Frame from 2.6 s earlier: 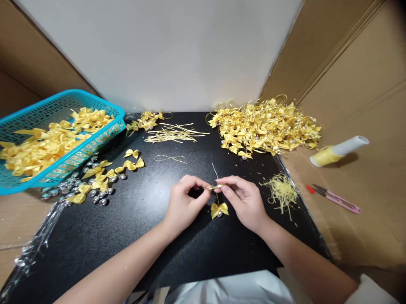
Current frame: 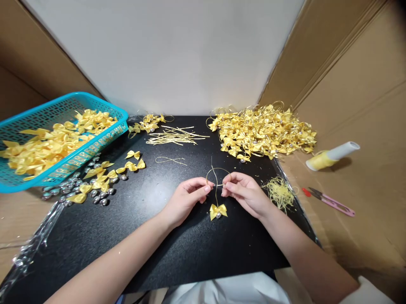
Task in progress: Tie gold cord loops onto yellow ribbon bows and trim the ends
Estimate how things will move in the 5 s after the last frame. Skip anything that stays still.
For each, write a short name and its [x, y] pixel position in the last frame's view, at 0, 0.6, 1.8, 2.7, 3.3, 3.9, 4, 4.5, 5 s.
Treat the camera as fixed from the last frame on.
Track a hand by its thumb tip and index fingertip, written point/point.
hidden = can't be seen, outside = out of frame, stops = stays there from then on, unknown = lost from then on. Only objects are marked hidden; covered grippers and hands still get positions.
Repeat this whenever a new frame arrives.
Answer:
yellow ribbon bow with silver bell: [218, 211] [218, 211] [218, 211] [218, 211] [218, 211] [218, 210] [218, 210] [216, 198] [214, 194]
gold cord piece: [218, 176] [217, 181] [211, 197] [216, 198] [217, 197] [222, 190] [222, 191] [221, 199] [223, 195]
left hand: [213, 188]/[212, 188] [215, 190]/[214, 187] [214, 193]/[214, 174] [214, 194]/[216, 178] [214, 193]/[214, 194] [217, 214]/[212, 204] [216, 213]/[211, 207] [213, 196]/[210, 201] [219, 201]/[215, 196]
right hand: [225, 185]/[224, 183] [219, 190]/[220, 189] [217, 195]/[217, 192] [220, 191]/[219, 197] [220, 192]/[219, 195] [226, 187]/[225, 193] [225, 187]/[225, 193] [222, 201]/[221, 203] [220, 196]/[222, 198]

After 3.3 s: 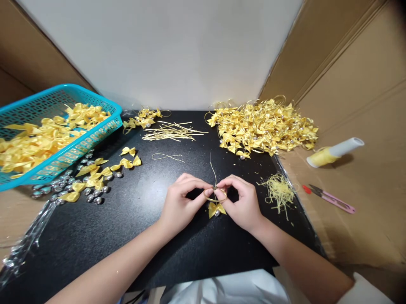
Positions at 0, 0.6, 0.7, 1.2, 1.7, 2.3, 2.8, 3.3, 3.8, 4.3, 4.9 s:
yellow ribbon bow with silver bell: [216, 209] [217, 208] [217, 208] [215, 196] [213, 192] [214, 189] [214, 189] [214, 188] [213, 191] [204, 179] [207, 182]
gold cord piece: [216, 195] [221, 188] [221, 188] [220, 197] [222, 193] [222, 196] [219, 196] [214, 194] [217, 186] [199, 180] [203, 183]
left hand: [212, 191]/[213, 191] [216, 211]/[211, 202] [215, 210]/[210, 205] [212, 194]/[209, 199] [218, 199]/[213, 194] [216, 192]/[215, 193] [217, 194]/[216, 194] [215, 192]/[212, 195] [215, 195]/[212, 201] [207, 179]/[204, 184] [210, 180]/[207, 181]
right hand: [219, 189]/[218, 192] [225, 184]/[224, 191] [224, 185]/[224, 190] [220, 199]/[220, 201] [218, 194]/[221, 196] [220, 191]/[220, 196] [218, 190]/[218, 196] [218, 195]/[219, 201] [219, 189]/[221, 198] [243, 190]/[240, 197] [233, 207]/[234, 212]

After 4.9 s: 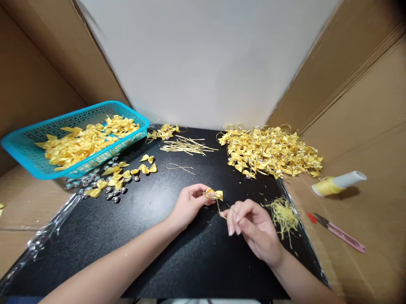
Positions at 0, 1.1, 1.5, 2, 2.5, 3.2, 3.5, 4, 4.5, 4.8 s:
yellow ribbon bow with silver bell: [214, 195] [222, 217] [214, 197] [213, 194] [213, 195] [217, 193] [218, 189] [219, 188] [219, 191] [219, 192]
gold cord piece: [211, 196] [213, 219] [206, 195] [205, 193] [206, 194] [211, 195] [212, 189] [211, 189] [211, 192] [208, 194]
left hand: [218, 194]/[214, 195] [224, 217]/[221, 218] [216, 199]/[213, 198] [214, 198]/[210, 198] [215, 198]/[212, 198] [220, 192]/[216, 195] [220, 190]/[216, 191] [221, 191]/[218, 191] [220, 194]/[218, 194] [221, 193]/[218, 195]
right hand: [239, 220]/[239, 225] [222, 178]/[226, 182] [238, 190]/[238, 194] [226, 205]/[226, 214] [226, 206]/[225, 213] [228, 202]/[226, 209] [229, 198]/[225, 203] [228, 198]/[227, 205] [229, 200]/[228, 208] [229, 200]/[229, 209]

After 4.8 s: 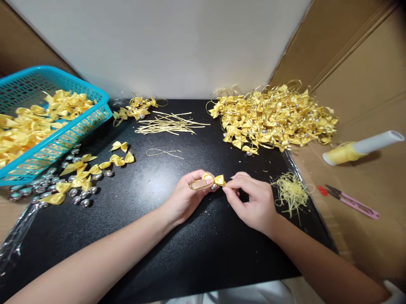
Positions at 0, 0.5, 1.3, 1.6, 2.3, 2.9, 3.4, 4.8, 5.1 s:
yellow ribbon bow with silver bell: [214, 180] [216, 181] [217, 183] [217, 184] [215, 179] [215, 179] [216, 181] [211, 169] [214, 176]
gold cord piece: [200, 184] [202, 185] [202, 188] [203, 189] [204, 184] [209, 183] [221, 178] [207, 168] [210, 164]
left hand: [216, 181]/[214, 183] [217, 182]/[213, 187] [218, 184]/[215, 188] [219, 185]/[215, 189] [219, 181]/[214, 182] [219, 180]/[215, 181] [219, 183]/[219, 186] [214, 170]/[209, 172] [217, 175]/[211, 176]
right hand: [227, 188]/[228, 199] [231, 185]/[226, 192] [228, 182]/[227, 191] [225, 183]/[224, 190] [222, 182]/[222, 189] [223, 189]/[222, 187] [227, 180]/[221, 184] [267, 174]/[269, 177] [257, 179]/[249, 176]

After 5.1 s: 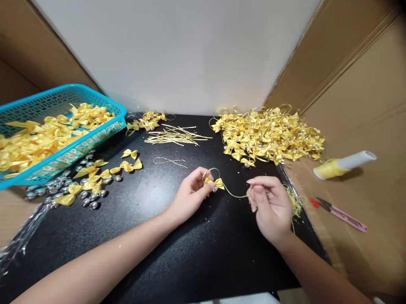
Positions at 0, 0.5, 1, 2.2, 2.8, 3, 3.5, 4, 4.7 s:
left hand: [218, 183]/[213, 184] [220, 192]/[218, 187] [219, 188]/[219, 188] [219, 187]/[220, 185] [218, 187]/[212, 190] [218, 186]/[214, 190] [219, 187]/[214, 190] [218, 185]/[214, 191] [222, 189]/[215, 188]
right hand: [253, 186]/[246, 184] [228, 195]/[222, 195] [228, 195]/[225, 200] [229, 195]/[226, 200] [227, 196]/[226, 201] [227, 195]/[225, 201] [226, 195]/[226, 201] stops

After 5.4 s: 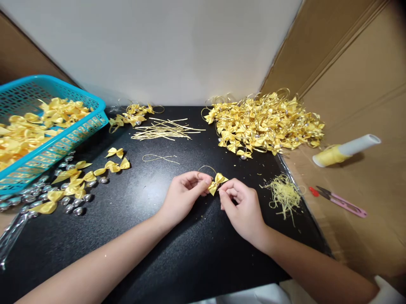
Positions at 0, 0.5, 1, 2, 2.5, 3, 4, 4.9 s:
yellow ribbon bow with silver bell: [216, 183] [216, 180] [215, 178] [217, 184] [216, 183] [214, 187] [204, 200] [211, 186]
gold cord piece: [206, 172] [204, 169] [204, 170] [207, 173] [205, 173] [204, 181] [205, 192] [203, 181]
left hand: [214, 181]/[212, 184] [213, 180]/[212, 181] [213, 185]/[210, 187] [213, 188]/[207, 191] [210, 186]/[206, 185] [210, 188]/[211, 186] [207, 194]/[202, 204] [208, 183]/[205, 188]
right hand: [220, 193]/[221, 199] [221, 189]/[222, 197] [221, 189]/[222, 196] [220, 191]/[222, 197] [219, 192]/[221, 199] [220, 194]/[219, 200] [216, 202]/[213, 210] [219, 197]/[219, 204]

